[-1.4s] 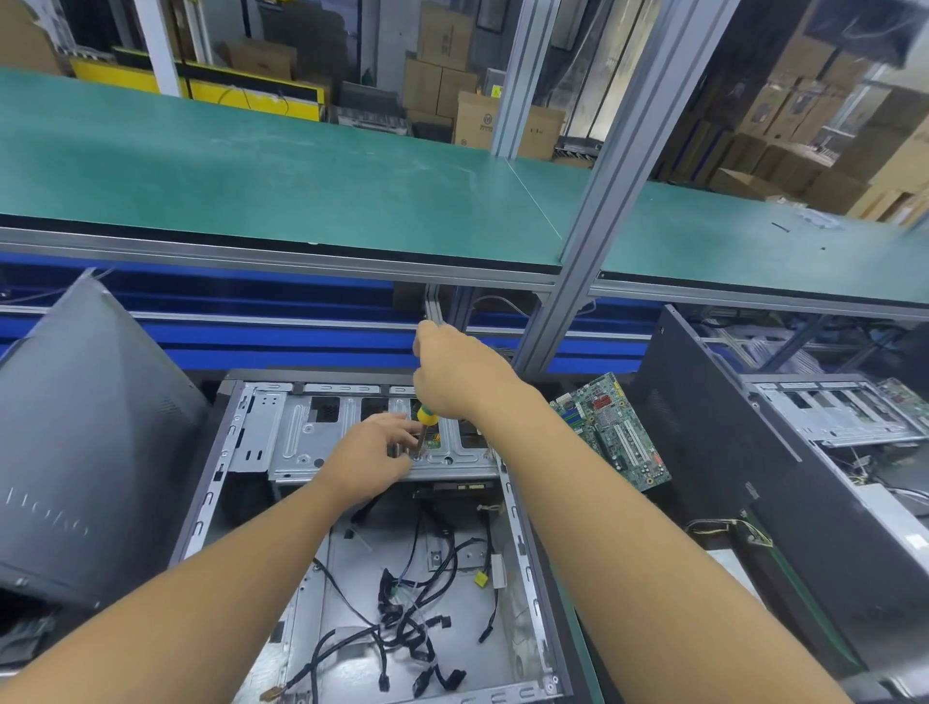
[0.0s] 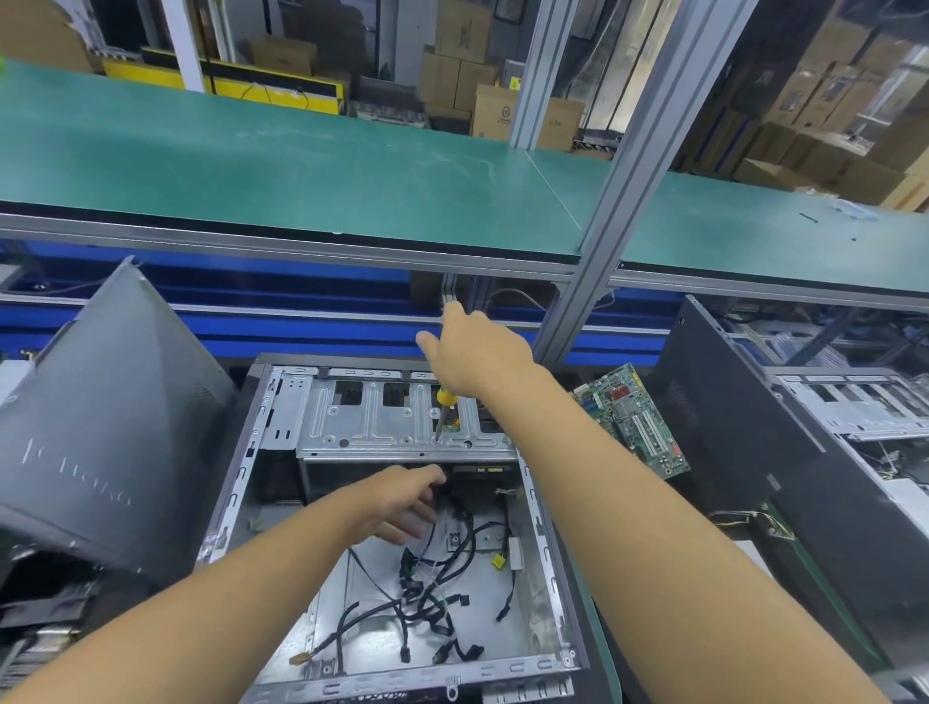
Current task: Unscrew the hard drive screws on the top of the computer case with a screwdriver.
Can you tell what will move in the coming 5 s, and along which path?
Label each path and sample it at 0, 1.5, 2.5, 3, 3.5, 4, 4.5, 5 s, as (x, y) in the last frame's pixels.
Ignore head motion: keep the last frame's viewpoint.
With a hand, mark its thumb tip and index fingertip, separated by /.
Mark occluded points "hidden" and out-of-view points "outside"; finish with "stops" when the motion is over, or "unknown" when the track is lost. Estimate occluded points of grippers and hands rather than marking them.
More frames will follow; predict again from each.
green and yellow screwdriver: (446, 396) (444, 396) (449, 398) (453, 395) (483, 377) (561, 377) (668, 413) (681, 512)
left hand: (442, 474)/(434, 502) (446, 454)/(435, 458) (441, 469)/(425, 491) (439, 436)/(426, 438) (430, 431)/(431, 429) (481, 373)/(479, 364) (633, 408)/(640, 411) (662, 474)/(654, 477)
right hand: (427, 331)/(453, 316) (436, 358)/(441, 336) (461, 359)/(444, 340) (460, 356)/(450, 334) (500, 336)/(491, 318) (601, 325)/(618, 322) (636, 420)/(641, 402) (679, 520)/(674, 517)

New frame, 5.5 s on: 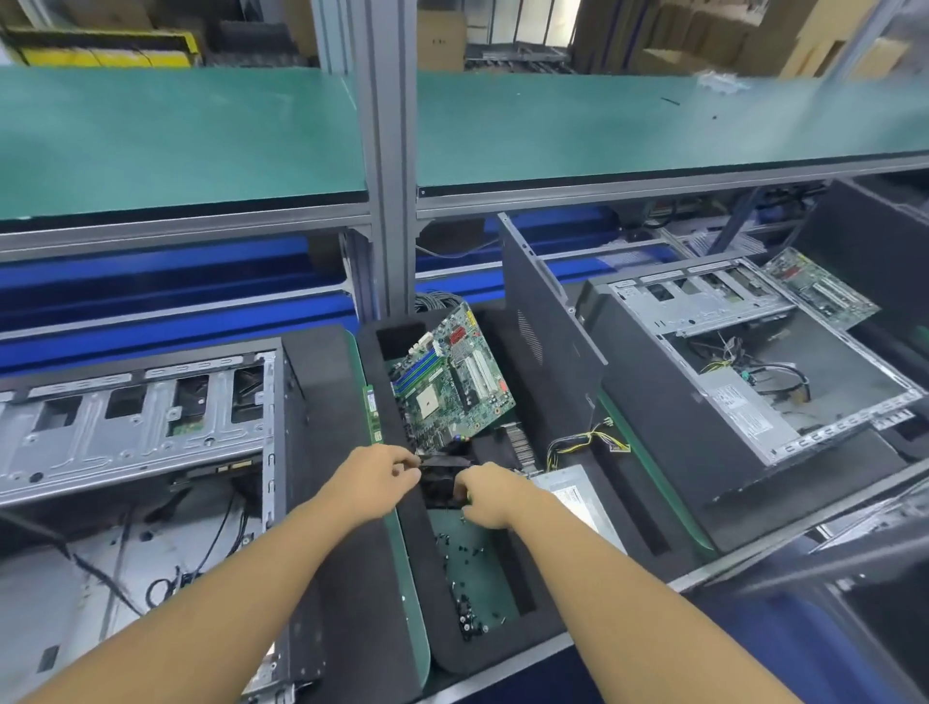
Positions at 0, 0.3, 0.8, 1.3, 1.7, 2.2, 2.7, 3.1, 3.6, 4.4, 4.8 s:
green and yellow screwdriver: (463, 498) (458, 440) (216, 338) (210, 333) (221, 336) (218, 339) (220, 335) (220, 337) (213, 345) (220, 342) (220, 345)
left hand: (414, 467)/(422, 465) (367, 402)/(379, 389) (198, 395)/(203, 387) (246, 487)/(239, 386) (246, 477)/(235, 385) (246, 476)/(233, 384) (249, 474)/(245, 383) (249, 473)/(243, 384) (249, 474)/(245, 385) (199, 475)/(207, 532) (184, 450)/(218, 448)
right hand: (469, 506)/(459, 499) (415, 412)/(403, 391) (187, 313)/(179, 277) (200, 302)/(196, 274) (208, 308)/(212, 279) (194, 316)/(213, 280) (197, 310)/(217, 278) (195, 310)/(216, 276) (175, 325)/(209, 289) (186, 277)/(226, 284) (206, 279)/(228, 283)

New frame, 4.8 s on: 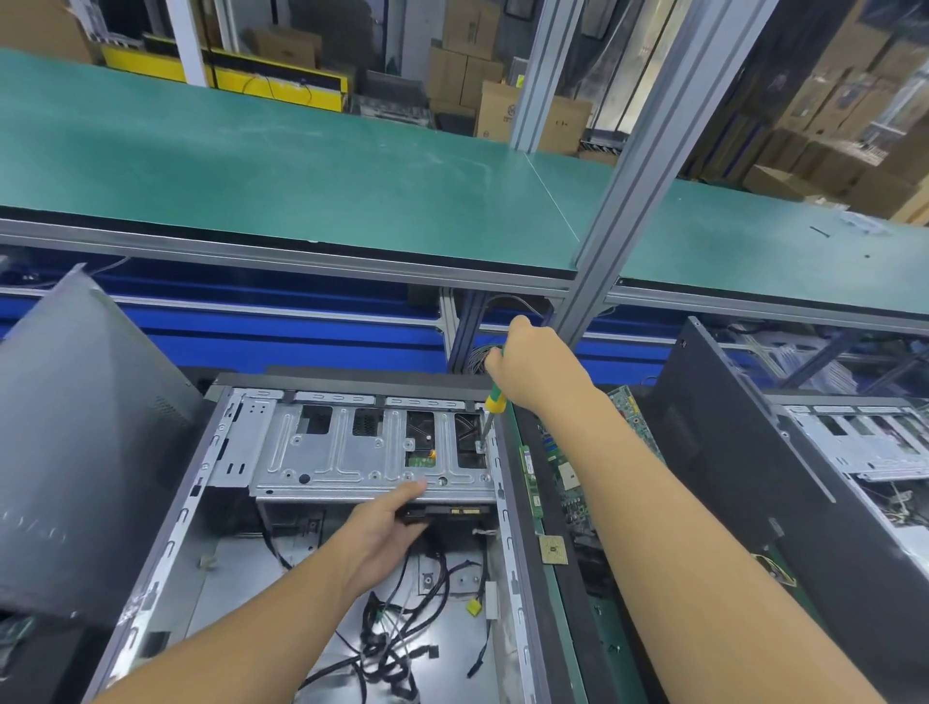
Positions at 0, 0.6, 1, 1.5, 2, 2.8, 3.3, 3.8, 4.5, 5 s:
right hand: (499, 341)/(516, 349) (497, 374)/(478, 379) (514, 357)/(518, 345) (515, 380)/(492, 384) (504, 359)/(507, 361) (504, 366)/(517, 364) (471, 365)/(502, 352) (498, 375)/(492, 363) (494, 371)/(489, 355) (497, 361)/(508, 352)

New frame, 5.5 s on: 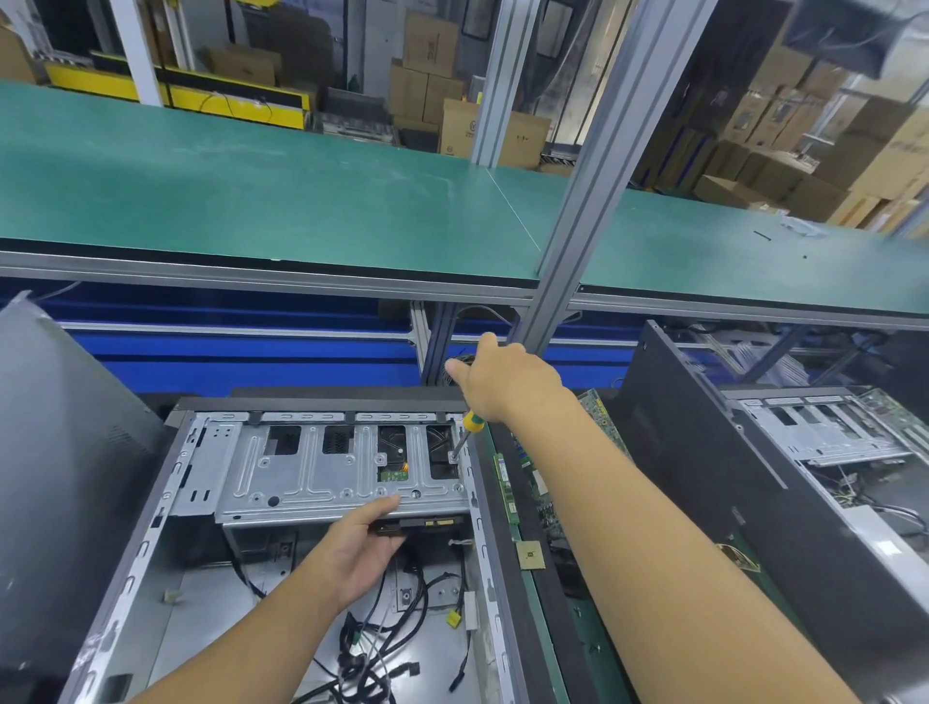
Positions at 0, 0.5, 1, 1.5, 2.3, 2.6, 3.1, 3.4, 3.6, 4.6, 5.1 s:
right hand: (460, 365)/(490, 355) (478, 393)/(463, 376) (447, 363)/(472, 348) (472, 399)/(459, 381) (458, 379)/(472, 352) (473, 379)/(470, 363) (473, 364)/(482, 360) (473, 388)/(456, 376) (451, 364)/(467, 342) (468, 383)/(456, 368) (473, 369)/(474, 358)

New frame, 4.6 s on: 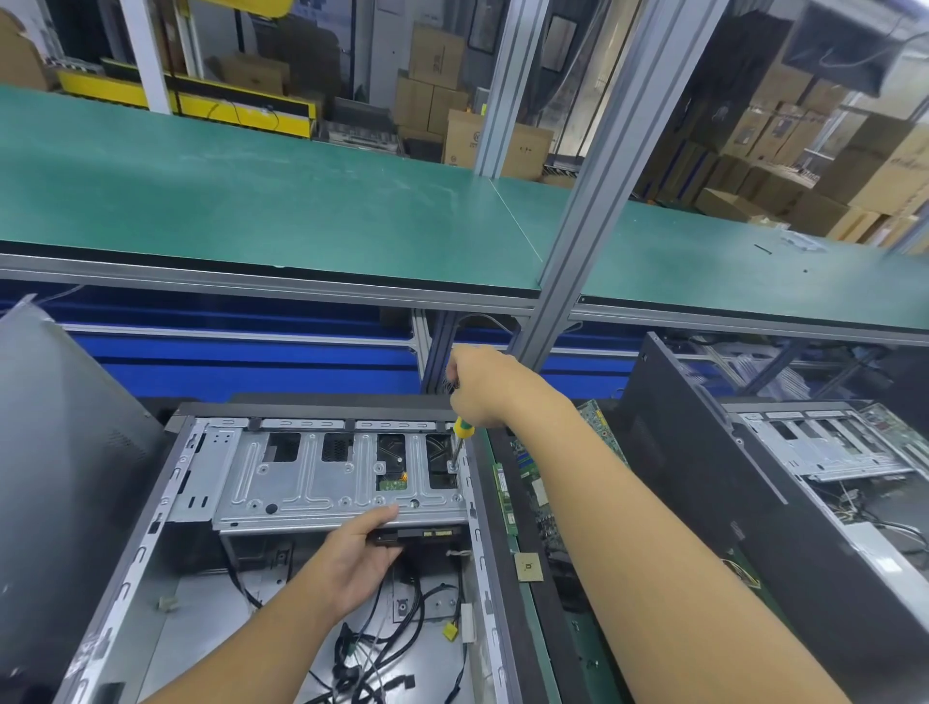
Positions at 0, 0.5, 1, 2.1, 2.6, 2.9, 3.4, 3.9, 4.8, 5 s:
right hand: (468, 393)/(456, 378) (473, 379)/(474, 368) (459, 375)/(482, 365) (479, 386)/(476, 368) (459, 370)/(475, 364) (469, 401)/(462, 375) (473, 396)/(463, 373) (468, 392)/(462, 382) (473, 397)/(467, 390) (469, 397)/(468, 392)

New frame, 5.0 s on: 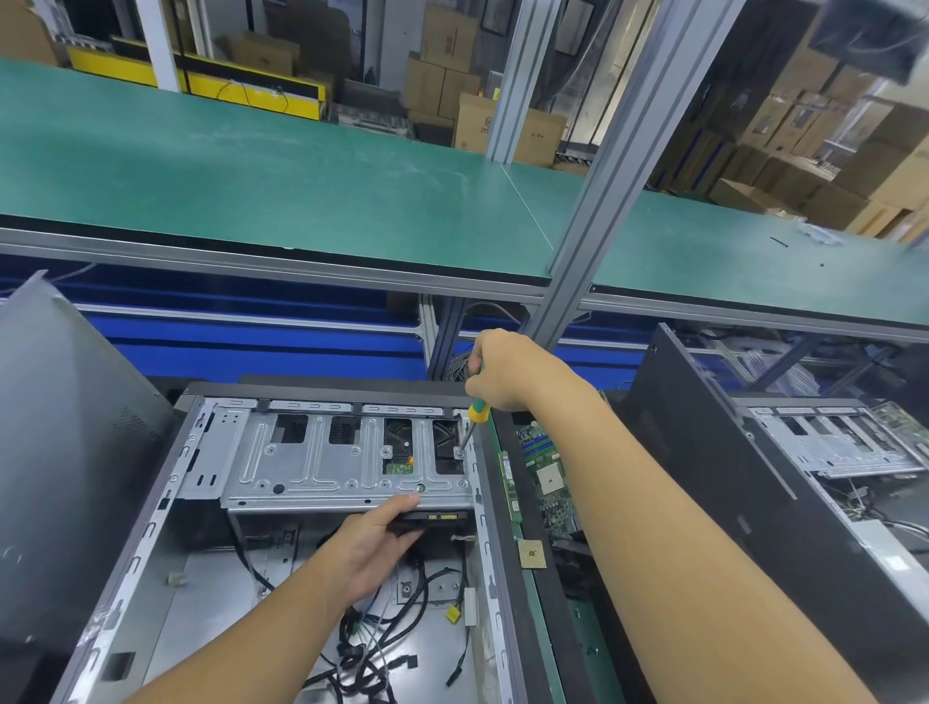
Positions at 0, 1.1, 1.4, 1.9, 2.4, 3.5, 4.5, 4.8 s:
left hand: (420, 500)/(428, 496) (419, 498)/(427, 497) (420, 500)/(427, 497) (421, 498)/(428, 494) (422, 498)/(429, 494) (422, 498)/(427, 495) (429, 518)/(429, 517) (438, 570)/(411, 596)
right hand: (478, 383)/(477, 378) (490, 375)/(499, 377) (470, 372)/(462, 371) (481, 382)/(454, 388) (468, 380)/(460, 371) (472, 381)/(464, 367) (456, 371)/(470, 379) (483, 365)/(465, 361)

